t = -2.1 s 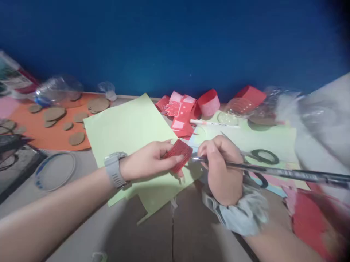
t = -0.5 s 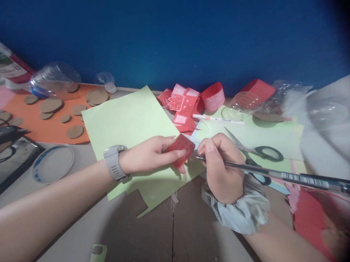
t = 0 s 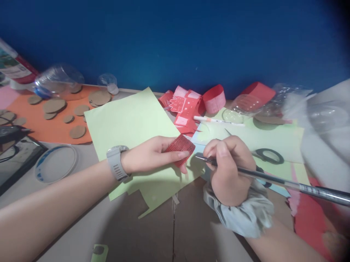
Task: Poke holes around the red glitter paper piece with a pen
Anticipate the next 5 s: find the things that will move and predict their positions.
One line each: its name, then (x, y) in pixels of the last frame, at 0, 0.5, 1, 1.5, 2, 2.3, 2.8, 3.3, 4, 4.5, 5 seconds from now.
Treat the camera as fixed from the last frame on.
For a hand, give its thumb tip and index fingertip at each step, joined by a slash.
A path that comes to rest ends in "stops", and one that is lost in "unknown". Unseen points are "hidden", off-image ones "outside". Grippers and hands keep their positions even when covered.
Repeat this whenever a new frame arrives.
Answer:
black and clear pen: (271, 179) (270, 181) (269, 177) (269, 179) (269, 178) (268, 178) (268, 182) (268, 184) (270, 183) (267, 181) (264, 182)
left hand: (191, 154)/(188, 167) (192, 153)/(191, 167) (193, 153)/(190, 167) (190, 154)/(190, 165) (194, 153)/(194, 166) (195, 154)/(194, 164) (194, 154)/(196, 162) stops
right hand: (217, 144)/(216, 161) (207, 146)/(205, 160) (209, 145)/(206, 160) (212, 144)/(210, 160) (209, 145)/(206, 159) (208, 145)/(206, 159) (205, 147)/(204, 160) (206, 150)/(206, 163) (207, 149)/(206, 162) (204, 150)/(205, 163) (202, 151)/(204, 163)

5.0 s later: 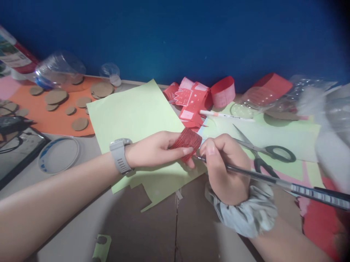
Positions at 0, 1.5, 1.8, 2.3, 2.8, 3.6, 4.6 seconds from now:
red patterned paper piece: (189, 140) (188, 142) (188, 141) (188, 141) (188, 141) (195, 135) (185, 122)
black and clear pen: (272, 181) (264, 184) (262, 185) (261, 188) (264, 182) (287, 190) (264, 172)
left hand: (198, 150)/(198, 157) (193, 150)/(195, 158) (192, 150)/(196, 158) (192, 150)/(197, 157) (195, 150)/(198, 158) (189, 149)/(200, 147) (186, 118)/(189, 129)
right hand: (205, 146)/(206, 159) (199, 151)/(203, 163) (198, 152)/(202, 164) (198, 153)/(203, 166) (220, 144)/(219, 159) (215, 127)/(208, 139) (219, 127)/(211, 136)

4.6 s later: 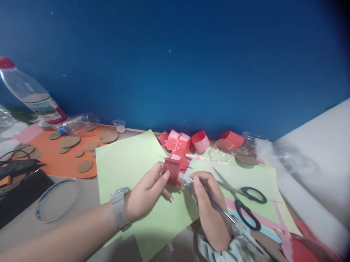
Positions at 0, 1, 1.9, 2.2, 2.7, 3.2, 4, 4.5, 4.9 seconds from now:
red patterned paper piece: (172, 171) (176, 188) stops
black and clear pen: (227, 215) (228, 209) (245, 213) (246, 210) (245, 207) (247, 209) (243, 206) stops
left hand: (172, 169)/(176, 175) (179, 199)/(178, 198) (177, 203)/(177, 198) (177, 202)/(177, 197) (176, 201)/(177, 197) (178, 201)/(178, 196) (180, 200)/(178, 195) stops
right hand: (195, 176)/(191, 182) (193, 186)/(192, 202) (188, 185)/(191, 200) (188, 184)/(192, 201) stops

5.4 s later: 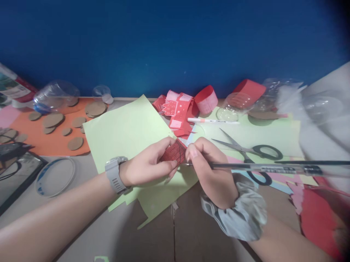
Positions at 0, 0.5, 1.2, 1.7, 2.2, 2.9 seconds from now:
black and clear pen: (260, 167) (256, 166) (255, 165) (255, 165) (258, 167) (279, 176)
left hand: (180, 164)/(178, 160) (180, 165)/(178, 160) (179, 164)/(177, 160) (179, 165)/(177, 160) (180, 165)/(178, 161) (179, 157)/(176, 158)
right hand: (189, 147)/(196, 163) (190, 148)/(194, 164) (189, 147)/(194, 163) (190, 147)/(194, 164) (189, 147)/(193, 163) (205, 145)/(204, 163)

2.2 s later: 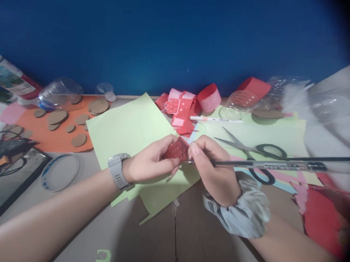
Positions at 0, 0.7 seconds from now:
black and clear pen: (261, 164) (284, 173)
left hand: (182, 162)/(180, 158) (181, 153)/(179, 155)
right hand: (192, 144)/(195, 161) (208, 142)/(207, 161)

